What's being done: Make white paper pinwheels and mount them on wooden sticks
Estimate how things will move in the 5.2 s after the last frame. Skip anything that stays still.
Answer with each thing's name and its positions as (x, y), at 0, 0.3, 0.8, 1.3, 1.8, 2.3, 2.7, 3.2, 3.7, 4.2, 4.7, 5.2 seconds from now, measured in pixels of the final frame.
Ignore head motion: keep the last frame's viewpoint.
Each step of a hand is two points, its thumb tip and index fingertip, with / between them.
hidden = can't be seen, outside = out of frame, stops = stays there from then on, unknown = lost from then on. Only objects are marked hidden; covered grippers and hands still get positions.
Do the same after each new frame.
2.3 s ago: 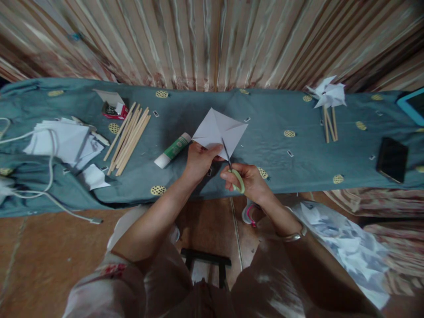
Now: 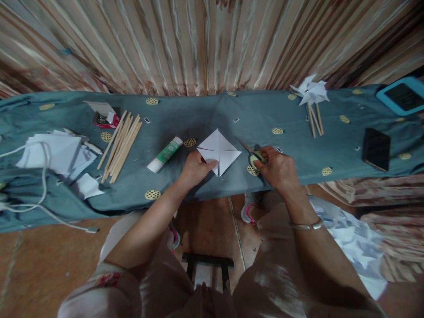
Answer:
white paper square with diagonal cuts: (219, 151) (224, 159) (220, 157) (220, 157) (220, 157) (220, 157) (220, 157) (219, 153) (219, 157) stops
green and white glue stick: (166, 154) (166, 154) (168, 150) (167, 153) (213, 161) (236, 147) (244, 141) (244, 142) (240, 141) (235, 147) stops
white glue stick cap: (153, 165) (153, 165) (153, 165) (153, 164) (197, 174) (198, 171) (177, 152) (177, 148) stops
left hand: (216, 163)/(214, 161) (216, 163)/(214, 150) (177, 153)/(176, 148) (165, 164)/(162, 158) (205, 172)/(208, 175) (206, 163)/(204, 165) (179, 154)/(187, 146) (214, 170)/(218, 159) (225, 183)/(227, 165) stops
right hand: (255, 161)/(258, 153) (255, 161)/(258, 155) (257, 158)/(260, 150) (252, 152)/(253, 144) (204, 174)/(204, 168) (228, 149)/(226, 154) (237, 143)/(236, 150) (228, 149)/(233, 151) (224, 152)/(230, 151) (222, 157)/(227, 155) stops

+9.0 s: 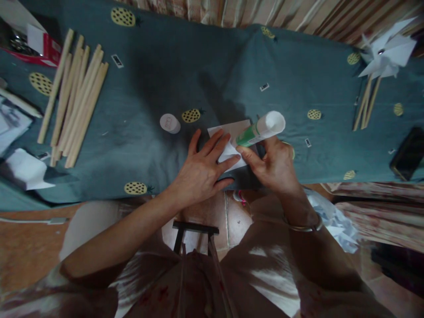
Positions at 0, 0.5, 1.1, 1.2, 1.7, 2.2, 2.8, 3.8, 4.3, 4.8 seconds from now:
green and white glue stick: (260, 131) (253, 136) (262, 135) (277, 127) (299, 123) (276, 138) (271, 143) (252, 146) (220, 139) (170, 113)
white glue stick cap: (170, 124) (170, 124) (170, 124) (170, 124) (185, 137) (202, 151) (222, 153) (223, 155) (192, 151) (165, 139)
left hand: (232, 180)/(239, 158) (231, 180)/(239, 158) (231, 181)/(239, 159) (231, 181)/(238, 159) (202, 147)/(198, 113) (209, 162)/(203, 144) (231, 166)/(221, 147) (233, 169)/(222, 151) (210, 155)/(204, 139) (188, 147)/(175, 116)
right hand: (239, 147)/(245, 140) (235, 152)/(241, 146) (240, 151)/(248, 146) (249, 142)/(255, 139) (294, 121)/(286, 124) (278, 138)/(267, 141) (266, 151)/(260, 149) (245, 153)/(241, 151) (227, 156)/(224, 154) (255, 160)/(245, 154)

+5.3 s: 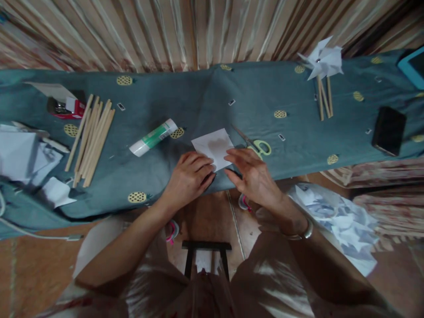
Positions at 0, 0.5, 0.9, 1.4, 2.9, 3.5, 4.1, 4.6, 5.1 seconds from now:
left hand: (214, 174)/(216, 168) (215, 170)/(217, 170) (216, 175)/(220, 168) (218, 172)/(221, 165) (220, 176)/(224, 175) (219, 177)/(226, 171) (220, 178)/(226, 173) stops
right hand: (225, 170)/(223, 160) (222, 171)/(217, 165) (227, 170)/(221, 172) (228, 168)/(226, 172) (225, 171)/(222, 174) (226, 165)/(226, 168) stops

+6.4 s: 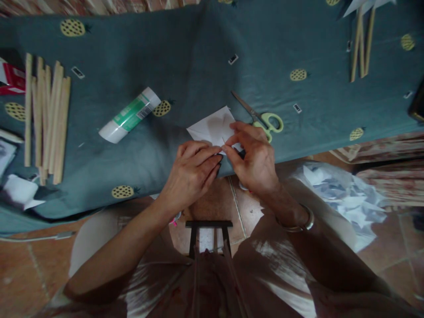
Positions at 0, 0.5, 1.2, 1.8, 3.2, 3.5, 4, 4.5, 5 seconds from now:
white paper square with diagonal cuts: (216, 133) (216, 133) (215, 133) (213, 133) (201, 131) (201, 131) (201, 132) (198, 149) (194, 150)
left hand: (219, 166)/(225, 160) (219, 167)/(225, 161) (219, 168)/(226, 162) (219, 168)/(225, 160) (210, 162)/(213, 156) (211, 158)/(214, 158) (209, 158)/(211, 157) (200, 175)/(203, 174) (199, 182)/(203, 177)
right hand: (224, 146)/(223, 149) (225, 147)/(223, 144) (226, 148)/(220, 143) (230, 150)/(215, 146) (230, 152)/(216, 141) (229, 150)/(217, 141) (226, 156)/(215, 146) (213, 174)/(208, 166) (210, 163)/(207, 166)

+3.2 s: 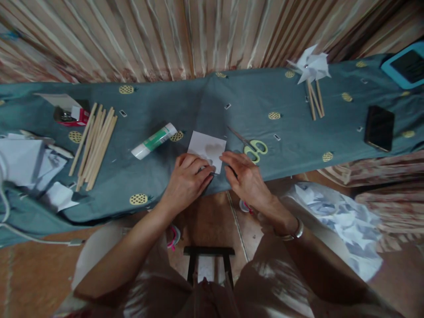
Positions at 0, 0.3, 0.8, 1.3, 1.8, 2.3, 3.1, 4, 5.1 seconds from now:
white paper square with diagonal cuts: (206, 152) (206, 152) (206, 152) (204, 165) stops
left hand: (212, 175)/(215, 171) (214, 172)/(215, 172) (212, 172)/(214, 172) (205, 184)/(207, 184) (204, 191)/(207, 187) (205, 190)/(209, 186) (205, 186)/(209, 173) (206, 193)/(211, 181) (207, 193)/(213, 182)
right hand: (228, 167)/(217, 159) (228, 166)/(218, 159) (226, 171)/(217, 163) (215, 185)/(211, 178) (213, 176)/(210, 179) (212, 170)/(208, 173) (213, 169)/(209, 165) (211, 169)/(209, 174) (211, 170)/(208, 174)

